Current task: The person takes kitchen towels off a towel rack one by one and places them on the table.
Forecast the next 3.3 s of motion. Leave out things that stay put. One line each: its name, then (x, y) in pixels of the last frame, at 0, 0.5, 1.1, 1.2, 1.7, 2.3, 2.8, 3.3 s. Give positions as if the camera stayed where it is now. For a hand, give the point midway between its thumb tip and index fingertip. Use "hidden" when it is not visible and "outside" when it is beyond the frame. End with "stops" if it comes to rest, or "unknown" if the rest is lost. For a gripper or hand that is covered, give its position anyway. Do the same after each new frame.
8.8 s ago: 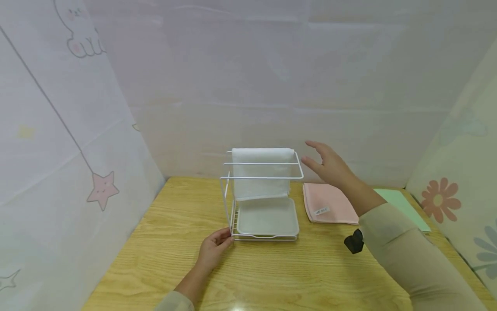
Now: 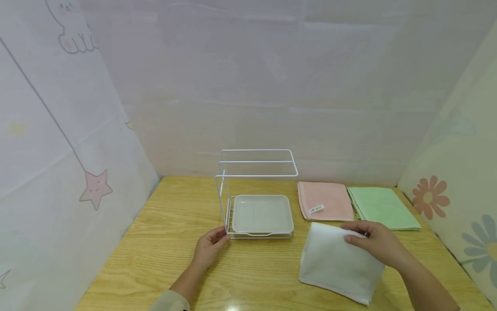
white towel: (341, 262) (337, 255) (335, 256) (334, 256) (334, 257) (334, 257) (333, 253) (335, 251)
right hand: (334, 233) (331, 224) (328, 224) (328, 225) (328, 226) (334, 228) (324, 245) (321, 251)

